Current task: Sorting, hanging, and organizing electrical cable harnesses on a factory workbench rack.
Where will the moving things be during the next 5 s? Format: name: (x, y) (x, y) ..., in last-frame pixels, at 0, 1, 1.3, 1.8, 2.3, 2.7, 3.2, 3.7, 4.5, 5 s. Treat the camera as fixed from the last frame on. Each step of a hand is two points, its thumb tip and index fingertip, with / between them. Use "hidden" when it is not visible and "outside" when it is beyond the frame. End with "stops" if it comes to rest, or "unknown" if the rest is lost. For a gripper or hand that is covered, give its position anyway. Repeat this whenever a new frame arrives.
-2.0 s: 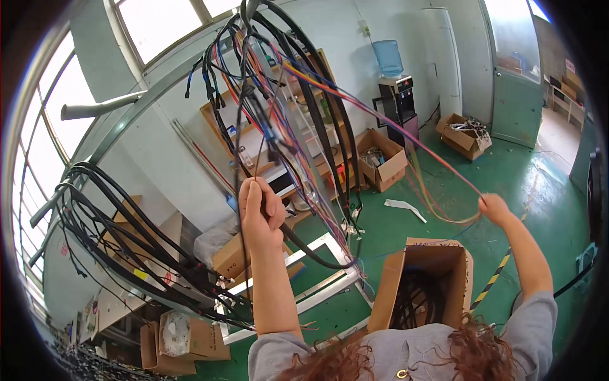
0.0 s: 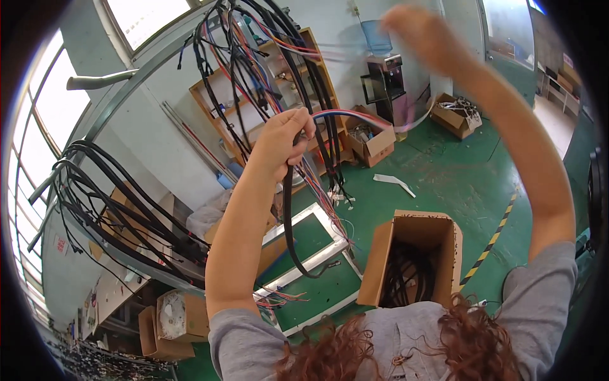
multicolored wire harness: (366, 116) (377, 207) (385, 197) (376, 185) (377, 179) (370, 178) (357, 188) (379, 192) (373, 196) (359, 199)
black cable sleeve: (288, 229) (257, 235) (247, 239) (280, 224) (277, 232) (280, 230) (285, 226) (280, 231) (288, 222) (306, 220)
left hand: (306, 109)/(308, 131) (286, 121)/(288, 143) (258, 130)/(260, 153) (247, 120)/(283, 139) (254, 117)/(291, 138) (261, 105)/(301, 129) (259, 105)/(308, 140) (259, 103)/(316, 134) (248, 104)/(307, 124) (278, 121)/(294, 103)
right hand: (386, 39)/(383, 23) (349, 119)/(344, 112) (394, 78)/(396, 73) (384, 70)/(395, 63) (367, 53)/(373, 48) (332, 72)/(331, 69) (315, 95)/(311, 95) (313, 95)/(313, 93) (323, 112)/(305, 109) (325, 111)/(313, 105)

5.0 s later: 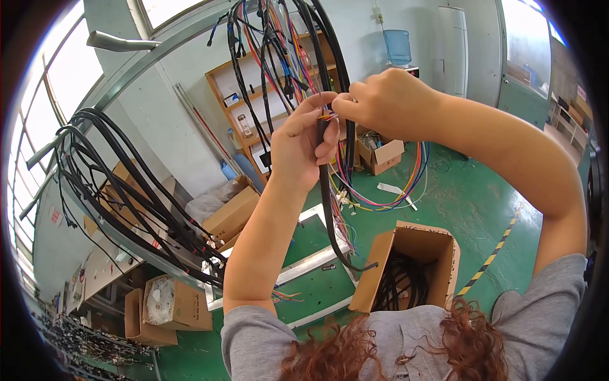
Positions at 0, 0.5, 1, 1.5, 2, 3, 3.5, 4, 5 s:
multicolored wire harness: (385, 205) (387, 207) (376, 185) (408, 178) (367, 138) (290, 88) (285, 83) (344, 89) (294, 135)
black cable sleeve: (329, 219) (316, 228) (306, 228) (303, 228) (303, 229) (307, 218) (300, 218) (362, 202) (414, 254)
left hand: (315, 113)/(333, 98) (329, 106)/(344, 111) (325, 111)/(331, 124) (313, 117)/(319, 141) (317, 123)/(319, 152) (293, 82)/(304, 113) (274, 81)/(294, 105) (329, 98)/(327, 118) (368, 146)/(369, 170)
right hand: (363, 112)/(353, 104) (367, 109)/(357, 107) (340, 126)/(337, 114) (388, 100)/(394, 97) (355, 99)/(353, 96) (380, 119)/(387, 120) unknown

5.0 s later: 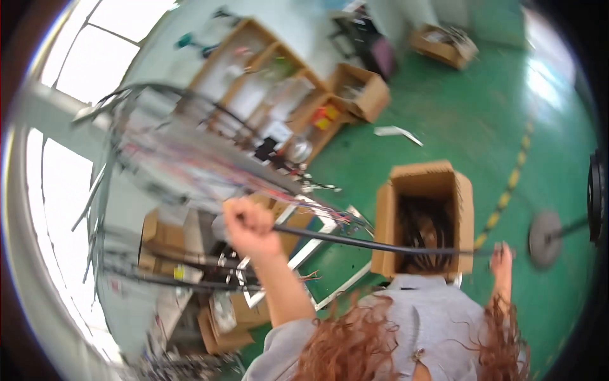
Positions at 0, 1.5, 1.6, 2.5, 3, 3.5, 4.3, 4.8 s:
multicolored wire harness: (195, 202) (68, 297) (66, 290) hidden hidden hidden hidden hidden
black cable sleeve: (357, 243) (176, 360) (168, 351) hidden hidden hidden hidden hidden
multicolored wire harness: hidden hidden hidden hidden (190, 178) (214, 193) (151, 180) (163, 223)
left hand: (213, 216)/(226, 232) (62, 312)/(68, 308) (58, 303)/(63, 300) (191, 191)/(169, 183) (303, 217)/(311, 223) (351, 243)/(355, 236) (106, 142)/(96, 143) (149, 206)/(151, 199)
right hand: (495, 239)/(493, 243) (390, 292)/(400, 293) (383, 289)/(392, 292) (393, 273)/(393, 259) (436, 281)/(437, 281) (359, 250)/(364, 241) (409, 201)/(418, 205) (377, 208)/(381, 197)

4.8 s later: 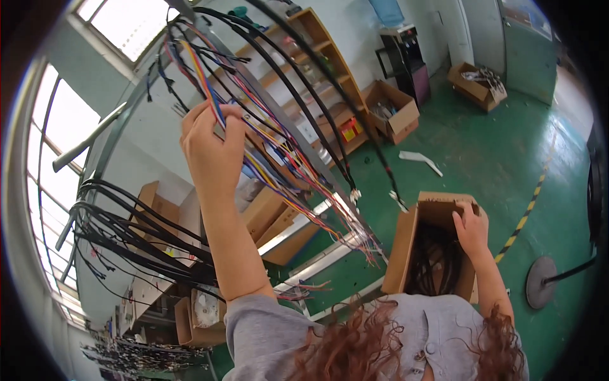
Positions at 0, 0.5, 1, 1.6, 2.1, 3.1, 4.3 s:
multicolored wire harness: (243, 152) (305, 195) (327, 230) (318, 225) (317, 217) (324, 200) (336, 201)
left hand: (232, 122)/(237, 114) (349, 222)/(354, 241) (319, 228)/(306, 223) (438, 271)/(436, 279) (422, 277)/(422, 266) (445, 281)/(442, 278) (439, 276)/(438, 290)
right hand: (456, 214)/(460, 204) (411, 269)/(415, 269) (470, 266)/(472, 262) (469, 268)/(471, 254) (466, 246)/(458, 251) (453, 266)/(441, 257) (449, 278)/(445, 274)

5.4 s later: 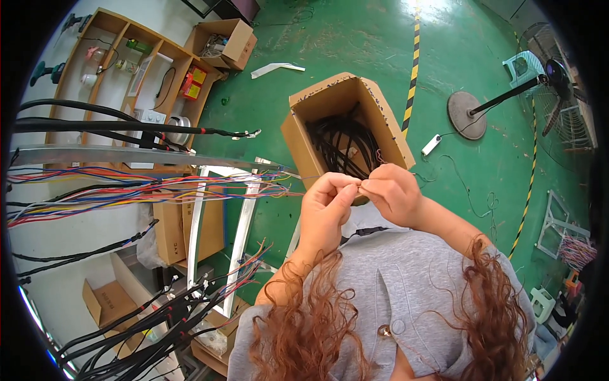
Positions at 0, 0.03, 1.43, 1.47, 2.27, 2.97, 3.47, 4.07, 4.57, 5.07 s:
multicolored wire harness: (176, 199) (175, 199) (174, 198) (176, 199) (191, 197) (210, 234) (235, 242) (204, 203) (172, 213) (197, 215)
black cable sleeve: hidden hidden hidden hidden hidden hidden (334, 164) (344, 121) (287, 261) (298, 305)
left hand: (353, 192)/(356, 185) (351, 190)/(353, 183) (330, 193)/(342, 209) (335, 195)/(344, 211) (366, 191)/(365, 195) (345, 180)/(338, 177) (323, 160)/(319, 160) (334, 139)/(335, 133) outside (277, 288)/(307, 286)
right hand: (365, 188)/(368, 186) (362, 188)/(365, 185) (343, 197)/(343, 193) (347, 198)/(345, 194) (399, 167)/(390, 177) (433, 217)/(430, 221) (424, 232)/(422, 236) (415, 194)/(412, 200) (382, 144)/(379, 148) (326, 240)/(315, 244)

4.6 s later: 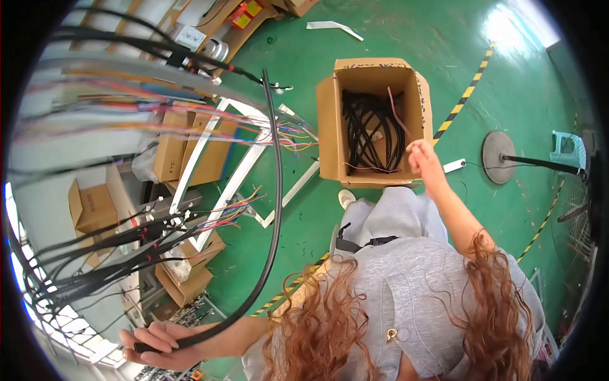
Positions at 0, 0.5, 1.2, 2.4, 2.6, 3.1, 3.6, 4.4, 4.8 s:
multicolored wire harness: (181, 131) (204, 145) (206, 166) (241, 154) (256, 155) (252, 158) (239, 182) (239, 87) (300, 103)
black cable sleeve: (277, 224) (270, 268) (280, 275) (322, 283) (361, 277) (359, 293) (351, 289) (344, 311) (332, 322)
left hand: (140, 348)/(137, 340) (257, 244)/(286, 254) (277, 253)/(296, 273) (358, 273)/(356, 273) (360, 296)/(360, 297) (367, 307)/(369, 304) (360, 303)/(362, 300) (334, 332)/(344, 333) (283, 358)/(296, 358)
right hand: (416, 149)/(411, 151) (324, 221)/(312, 220) (308, 226)/(299, 226) (367, 256)/(367, 251) (378, 259)/(376, 256) (375, 288)/(372, 283) (368, 281)/(358, 288) (276, 132)/(280, 116) (301, 106)/(307, 113)

